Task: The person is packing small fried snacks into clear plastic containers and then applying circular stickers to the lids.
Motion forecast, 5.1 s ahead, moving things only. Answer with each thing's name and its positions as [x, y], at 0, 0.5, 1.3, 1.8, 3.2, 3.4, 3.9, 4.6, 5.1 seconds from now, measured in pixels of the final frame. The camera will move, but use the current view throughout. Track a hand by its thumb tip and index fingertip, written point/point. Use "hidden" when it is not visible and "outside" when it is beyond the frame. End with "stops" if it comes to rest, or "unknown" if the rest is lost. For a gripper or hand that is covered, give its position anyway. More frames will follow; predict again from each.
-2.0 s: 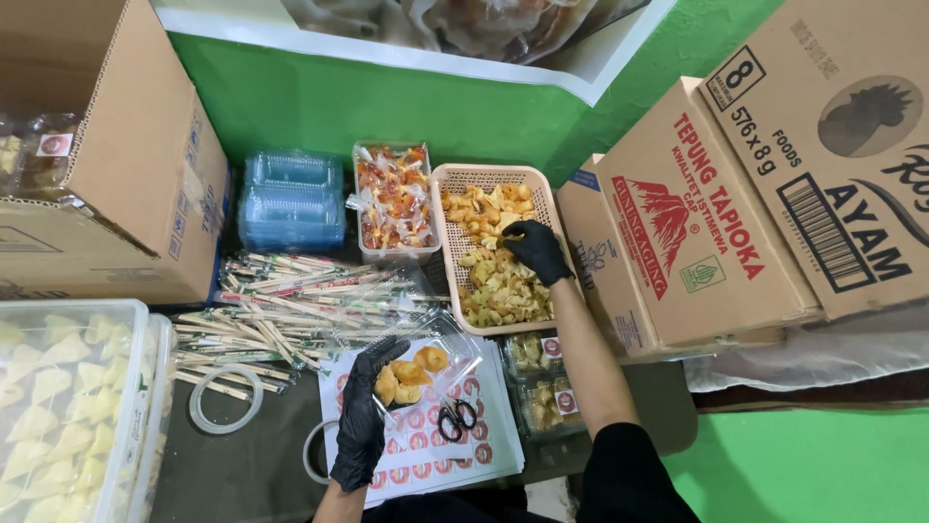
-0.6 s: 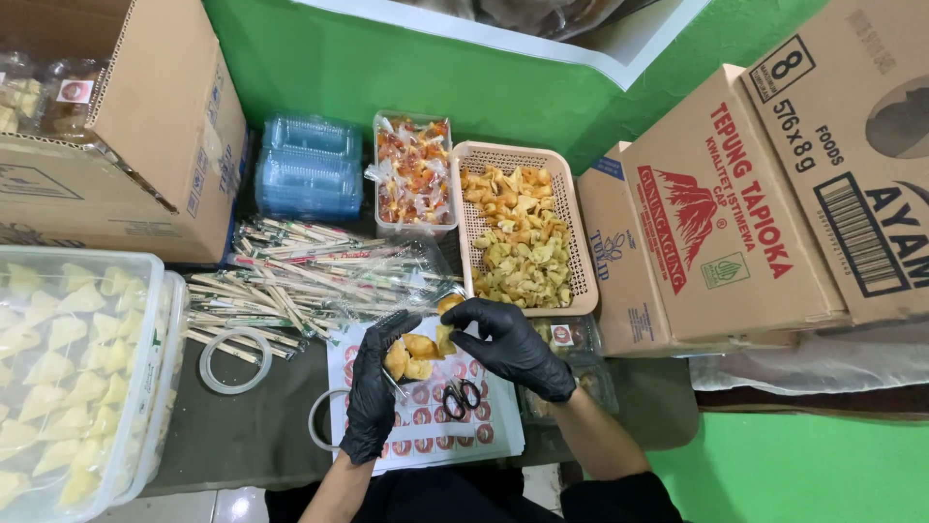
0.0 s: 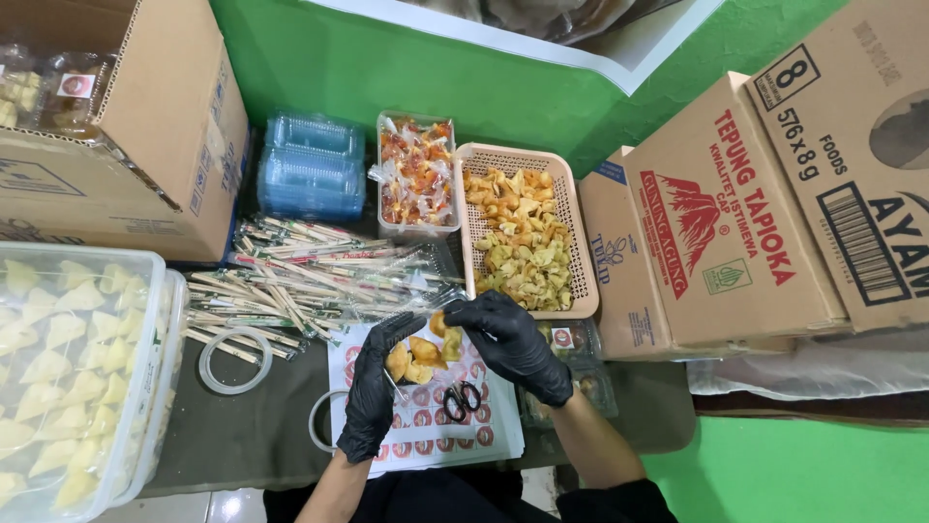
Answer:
clear plastic clamshell container: [427, 346] [425, 346] [422, 348] [410, 359] [408, 360] [408, 362] [408, 358] [409, 361] [427, 389]
small red sauce packet: hidden hidden hidden hidden [441, 176] [447, 175] [475, 197] [435, 332] [464, 382]
greenish fried snack: [451, 344] [443, 347] [441, 346] [424, 361] [420, 363] [421, 364] [419, 357] [422, 361] [440, 400]
round golden fried snack: [438, 323] [431, 328] [426, 332] [409, 348] [405, 349] [405, 350] [403, 343] [406, 347] [431, 380]
left hand: [390, 343]/[413, 318] [382, 335]/[413, 315] [376, 343]/[401, 323] [363, 362]/[383, 335] [366, 362]/[381, 338] [356, 358]/[383, 339] [359, 359]/[373, 335] [370, 353]/[383, 334] [369, 369]/[385, 368]
right hand: [462, 322]/[448, 316] [451, 350]/[446, 328] [469, 303]/[467, 299] [453, 186]/[449, 163] [440, 186]/[435, 167] [440, 180]/[442, 168] [465, 212]/[469, 203] [463, 341]/[447, 344] [461, 312]/[469, 280]

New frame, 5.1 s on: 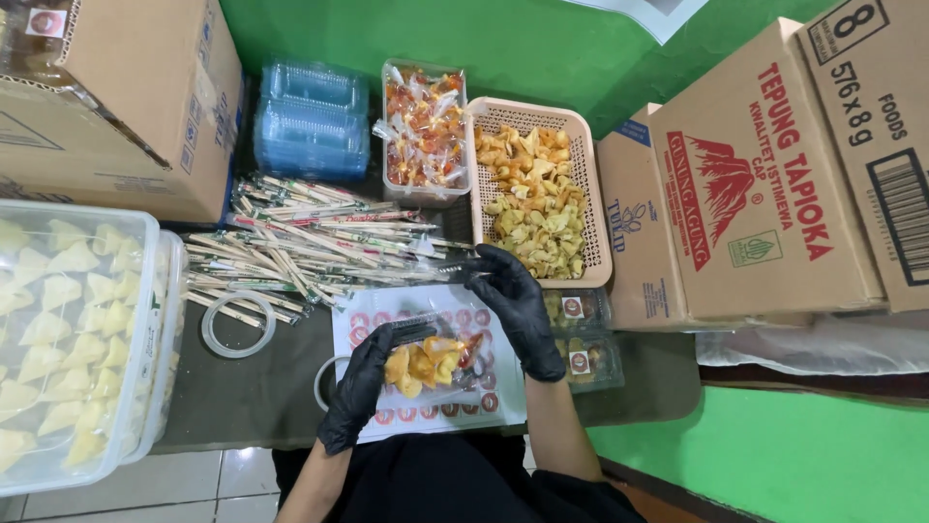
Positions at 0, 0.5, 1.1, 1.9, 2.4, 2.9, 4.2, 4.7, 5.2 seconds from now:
clear plastic clamshell container: [433, 357] [416, 348] [421, 354] [413, 346] [410, 344] [410, 344] [414, 341] stops
small red sauce packet: [470, 350] [443, 367] hidden hidden hidden hidden hidden hidden hidden
left hand: [374, 335]/[390, 334] [381, 327]/[368, 308] [396, 328]/[411, 347] [407, 338]/[416, 353] [416, 347]/[422, 363] [419, 347]/[423, 364] [425, 346]/[432, 351] [429, 344]/[433, 348] [429, 334]/[433, 345]
right hand: [469, 281]/[478, 248] [446, 302]/[449, 293] [443, 336]/[442, 337] [426, 348]/[428, 354] [422, 352]/[424, 348] [422, 348]/[424, 350] [431, 348]/[437, 345] [434, 345]/[437, 349] [429, 351]/[432, 349]

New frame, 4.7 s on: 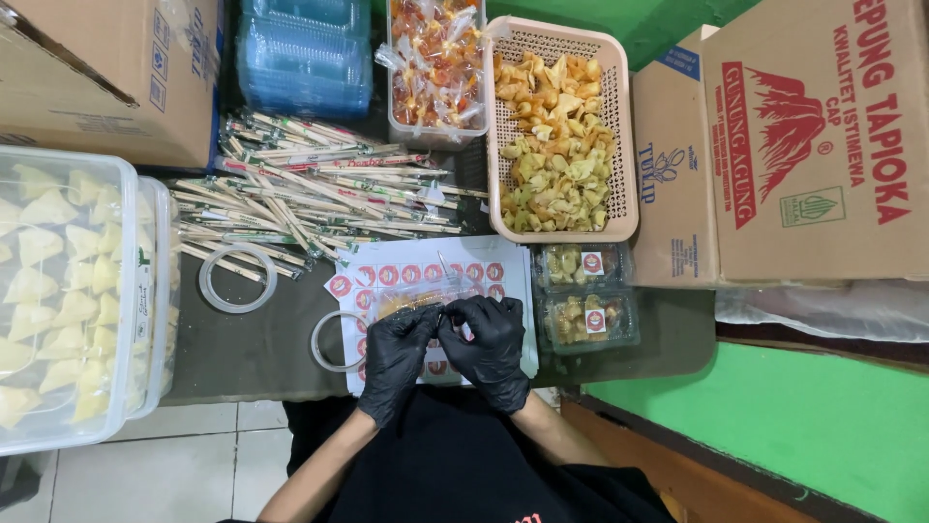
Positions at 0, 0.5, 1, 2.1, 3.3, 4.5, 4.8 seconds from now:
left hand: [439, 307]/[443, 310] [439, 297]/[443, 308] [439, 301]/[442, 307] [438, 310]/[438, 307] [436, 312]/[435, 310] [430, 303]/[432, 308] [424, 310]/[422, 311]
right hand: [444, 310]/[447, 315] [439, 315]/[442, 313] [445, 310]/[438, 319] [440, 320]/[441, 329] [434, 310]/[436, 305] [456, 310]/[455, 313] [475, 335]/[487, 328]

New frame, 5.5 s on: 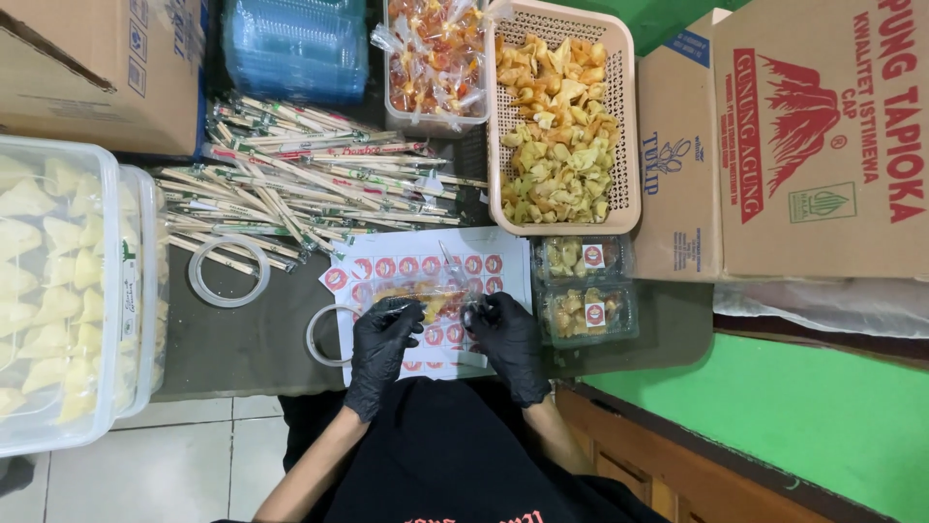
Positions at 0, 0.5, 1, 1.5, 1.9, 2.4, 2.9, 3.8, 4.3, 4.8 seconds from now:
clear plastic clamshell container: [421, 296] [415, 292] [414, 294] [405, 283] stops
black-handled scissors: [470, 305] [476, 305] [484, 300] [474, 304] [478, 303] [483, 308] [479, 317] [453, 334] stops
left hand: [421, 305]/[419, 305] [413, 306]/[412, 305] [407, 298]/[407, 300] [408, 296]/[405, 297] [414, 300]/[407, 298] [407, 295]/[407, 296] [396, 288]/[398, 291] [394, 287]/[399, 302] stops
right hand: [466, 312]/[483, 300] [469, 300]/[480, 294] [467, 324]/[477, 308] [460, 314]/[475, 307] [462, 322]/[480, 303] [472, 328]/[479, 312] [472, 339]/[472, 316] [460, 353]/[451, 336] stops

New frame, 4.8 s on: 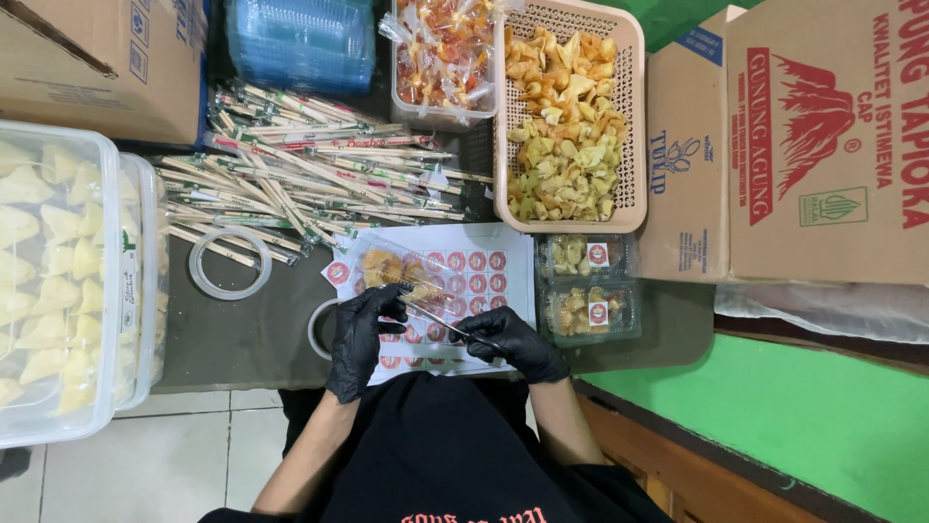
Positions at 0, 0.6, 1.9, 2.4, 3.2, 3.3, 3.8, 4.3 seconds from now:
clear plastic clamshell container: [405, 278] [405, 278] [419, 281] [425, 280] stops
black-handled scissors: [457, 331] [453, 338] [495, 301] stops
left hand: [396, 284]/[404, 298] [397, 286]/[405, 298] [422, 287]/[421, 308] [431, 285]/[431, 312] [428, 281]/[430, 304] [429, 282]/[432, 304] [429, 287]/[429, 309] [431, 288]/[429, 313]
right hand: [466, 352]/[454, 330] [463, 359]/[452, 334] [468, 302]/[471, 297] [433, 304]/[431, 302] [438, 296]/[433, 305] [437, 295]/[434, 305] [425, 310]/[430, 303] [427, 299]/[439, 296]

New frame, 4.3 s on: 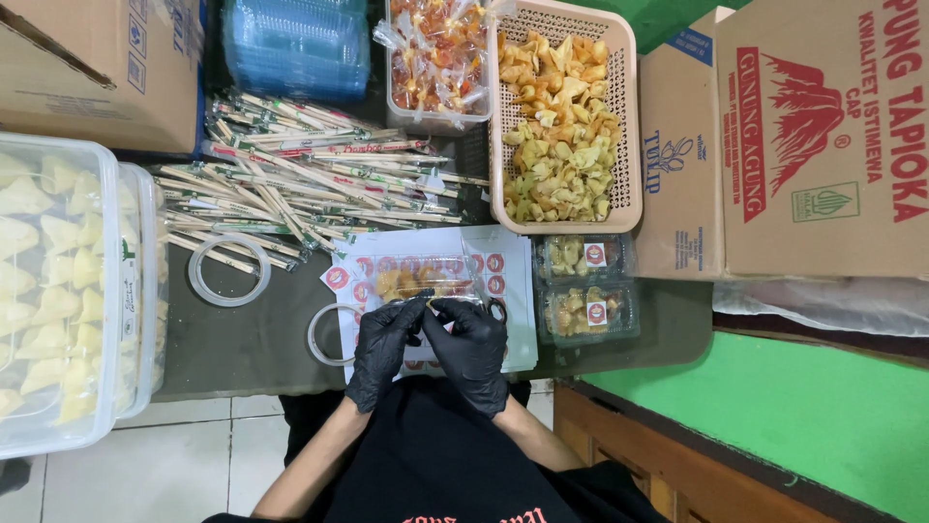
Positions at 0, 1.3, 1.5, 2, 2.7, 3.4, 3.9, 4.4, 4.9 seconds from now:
right hand: [423, 304]/[435, 301] [441, 304]/[441, 305] [429, 307]/[439, 309] [425, 304]/[437, 318] [429, 295]/[438, 320] [451, 298]/[474, 312] [434, 298]/[451, 299] [428, 297]/[439, 293] [442, 300]/[440, 294]

